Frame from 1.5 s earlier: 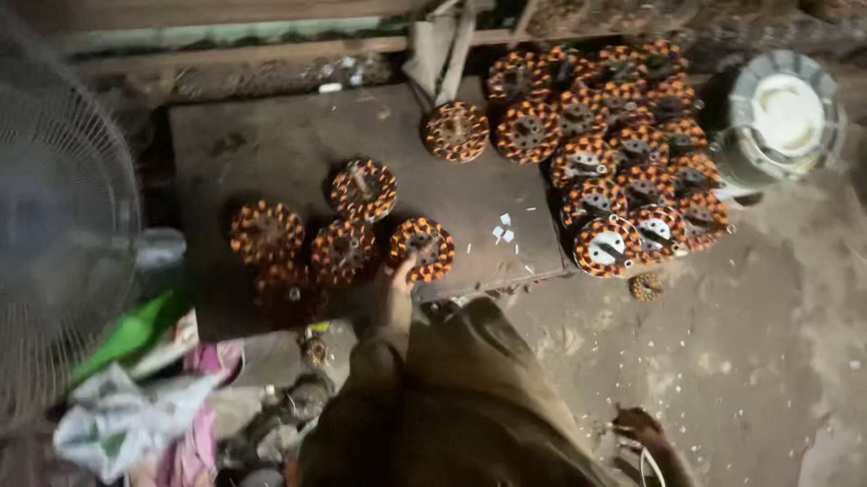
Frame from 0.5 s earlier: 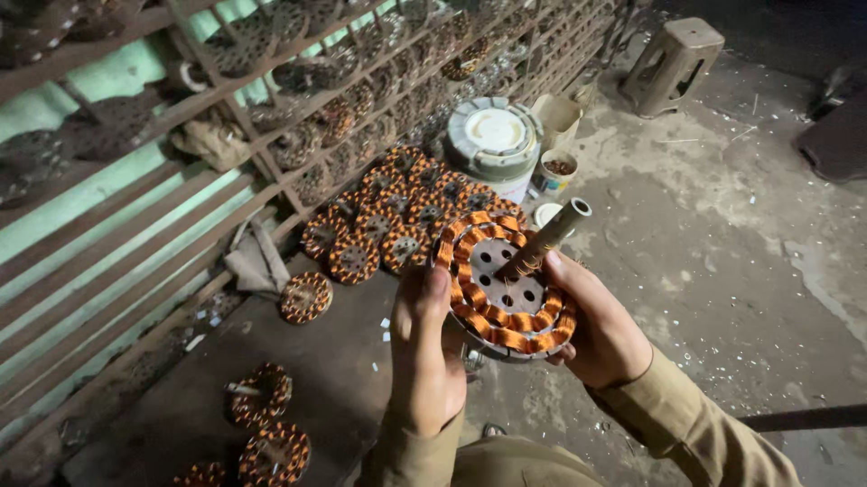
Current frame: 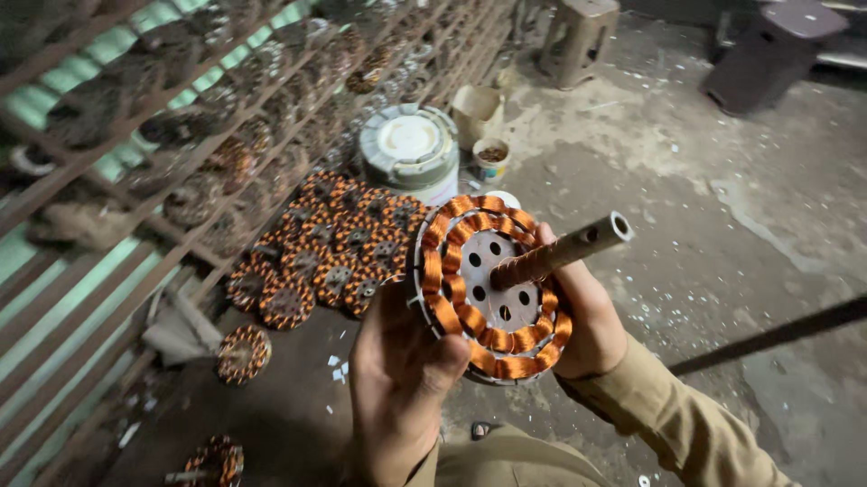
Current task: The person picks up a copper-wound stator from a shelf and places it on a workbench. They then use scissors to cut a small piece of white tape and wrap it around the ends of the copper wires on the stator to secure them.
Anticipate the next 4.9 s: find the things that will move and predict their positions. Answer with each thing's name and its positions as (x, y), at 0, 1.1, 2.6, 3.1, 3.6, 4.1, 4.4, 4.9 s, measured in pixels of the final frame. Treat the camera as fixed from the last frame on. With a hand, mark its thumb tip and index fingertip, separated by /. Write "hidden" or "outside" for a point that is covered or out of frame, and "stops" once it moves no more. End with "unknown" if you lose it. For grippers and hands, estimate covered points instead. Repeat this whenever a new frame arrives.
copper-wound stator with shaft: (494, 285) (477, 200) (783, 102) outside outside outside outside outside
left hand: (456, 345)/(438, 278) (392, 253)/(407, 205) (778, 113)/(811, 75) outside outside outside outside outside
right hand: (547, 237)/(491, 224) (566, 154)/(514, 126) (862, 102)/(816, 91) outside outside outside outside outside

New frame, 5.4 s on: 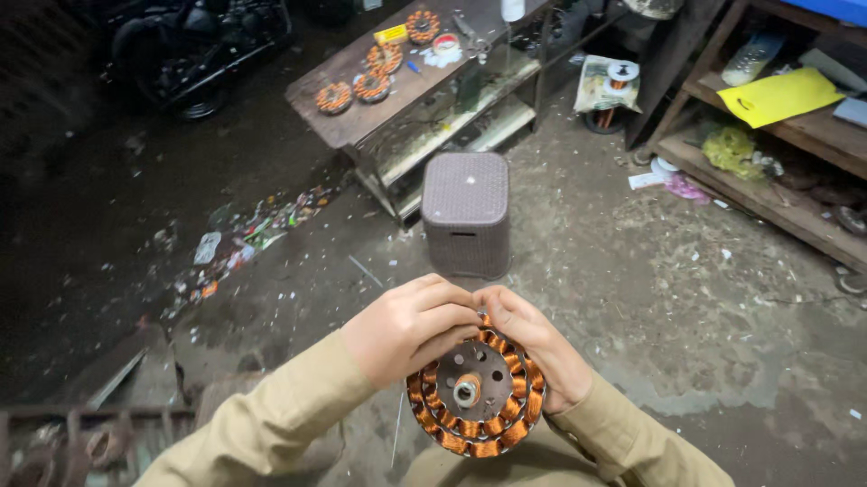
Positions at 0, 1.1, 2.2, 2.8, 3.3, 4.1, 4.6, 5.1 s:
copper-wound stator with shaft: (475, 387) (613, 50) (514, 5) outside (473, 22) (455, 53) (414, 67) (418, 86)
left hand: (468, 344)/(474, 322) (617, 78)/(601, 66) (521, 18)/(510, 28) (476, 12)/(458, 18) (464, 47)/(460, 55) (441, 75)/(438, 76) (405, 70)/(404, 65) (374, 118)/(374, 119)
right hand: (498, 295)/(466, 307) (629, 43)/(615, 47) outside (470, 3)/(467, 3) (475, 34)/(474, 33) (463, 74)/(466, 69) (419, 80)/(415, 78) (421, 76)/(420, 69)

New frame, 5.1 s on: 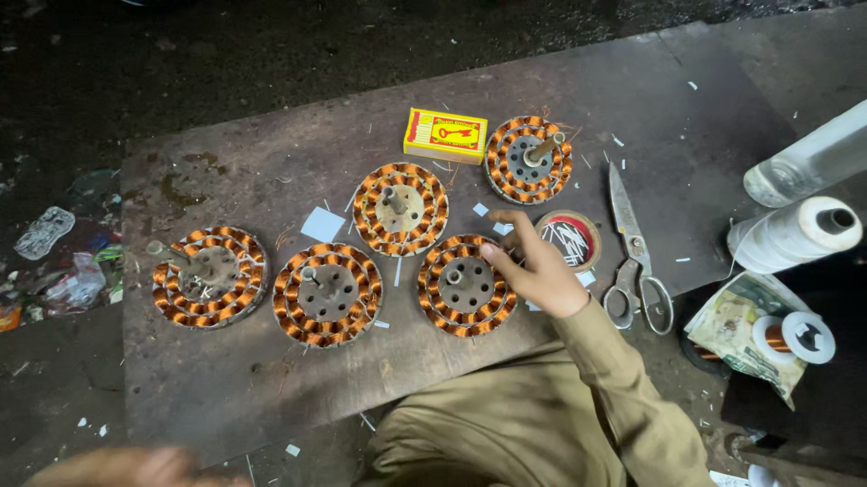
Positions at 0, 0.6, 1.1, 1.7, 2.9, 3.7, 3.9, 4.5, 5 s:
copper-wound stator with shaft: (467, 285) (502, 287) stops
left hand: outside (479, 327)/(450, 285) (495, 318)/(492, 305) outside/(542, 485) (503, 363)/(503, 352) (532, 363)/(540, 355) (537, 350)/(543, 344) (551, 246)/(562, 241) (533, 289)/(534, 271)
right hand: (486, 254)/(492, 224) (494, 327)/(475, 303) outside/(472, 455) (636, 408)/(625, 384) (582, 471)/outside outside (865, 452)/(808, 474) (525, 281)/(518, 261) (547, 245)/(530, 250)

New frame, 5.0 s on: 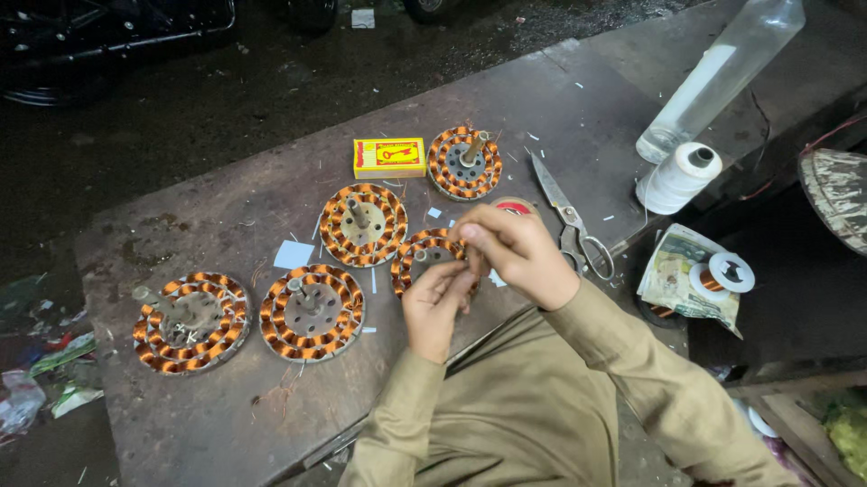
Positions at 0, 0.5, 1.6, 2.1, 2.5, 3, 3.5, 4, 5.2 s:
large metal scissors: (569, 216) (569, 216) (579, 228) (604, 273) (592, 241) (566, 226) (565, 220) (753, 213) (610, 201)
left hand: (472, 279)/(469, 264) (463, 265)/(466, 253) (447, 231)/(440, 223) (441, 213)/(433, 207) (436, 205)/(425, 200) (440, 208)/(427, 197) (413, 185)/(406, 180) (607, 154)/(584, 149) (543, 300)/(543, 279)
right hand: (466, 231)/(454, 240) (443, 166)/(436, 188) (567, 265)/(595, 254) (616, 333)/(661, 290) (667, 296)/(666, 261) (631, 272)/(629, 225) (600, 277)/(625, 231) (741, 279)/(793, 305) (598, 225)/(619, 225)

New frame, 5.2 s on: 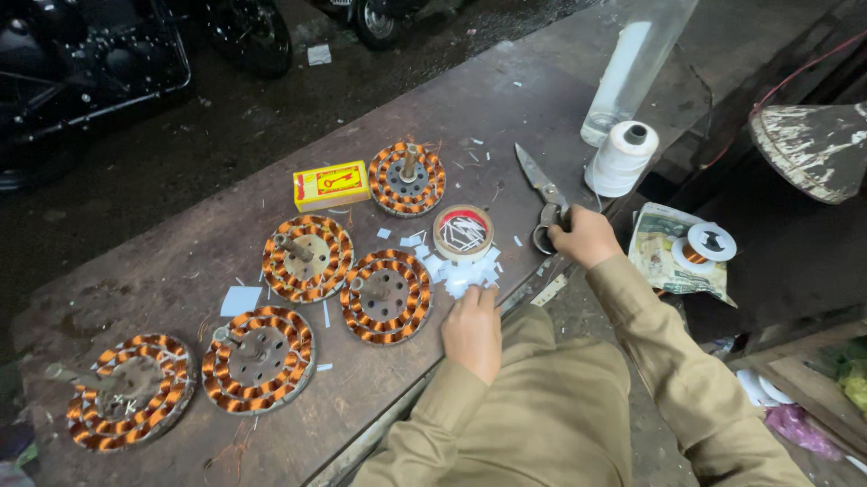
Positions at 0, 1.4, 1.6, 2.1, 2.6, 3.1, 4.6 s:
small white insulating sleeve: hidden hidden hidden hidden (498, 341) (524, 351) (466, 356)
left hand: (499, 308)/(495, 286) (408, 366)/(399, 360) (411, 352)/(395, 340) (454, 365)/(449, 355) (473, 369)/(467, 355) (482, 378)/(475, 363) (446, 362)/(448, 349)
right hand: (544, 223)/(566, 219) (474, 244)/(470, 240) (469, 233)/(471, 223) (505, 349)/(501, 332) (502, 359)/(499, 335) (528, 365)/(523, 348) (490, 355)/(497, 350)

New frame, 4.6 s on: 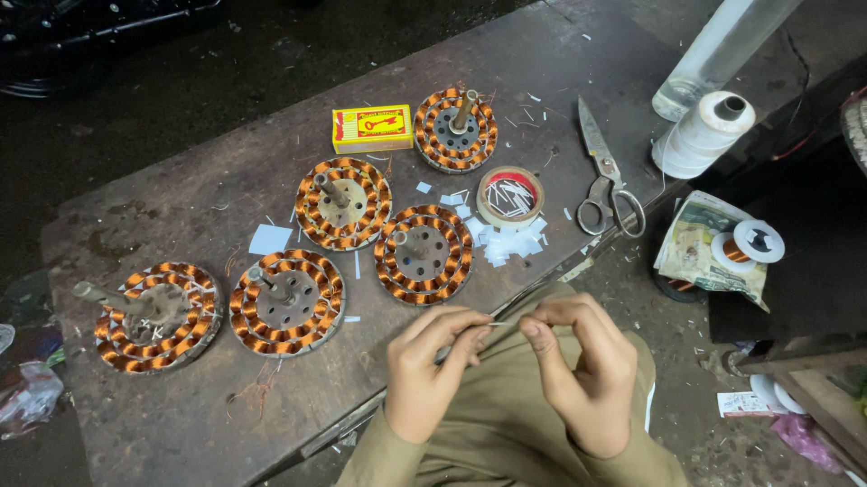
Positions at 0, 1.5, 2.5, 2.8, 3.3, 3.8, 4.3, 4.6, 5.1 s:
small white insulating sleeve: hidden hidden (552, 304) (558, 307) (549, 311) (533, 308) (500, 303) (484, 306) hidden
left hand: (478, 326)/(481, 314) (433, 283)/(430, 271) (502, 316)/(500, 302) (505, 317)/(504, 304) (508, 319)/(505, 305) (504, 317)/(501, 294) (480, 311)/(485, 293) (478, 314)/(479, 296) (472, 311)/(477, 290)
right hand: (528, 326)/(537, 321) (516, 208)/(511, 206) (561, 316)/(576, 296) (566, 319)/(586, 302) (556, 326)/(578, 309) (540, 323)/(555, 301) (513, 315)/(520, 298) (504, 317)/(509, 304) (508, 310)/(519, 311)

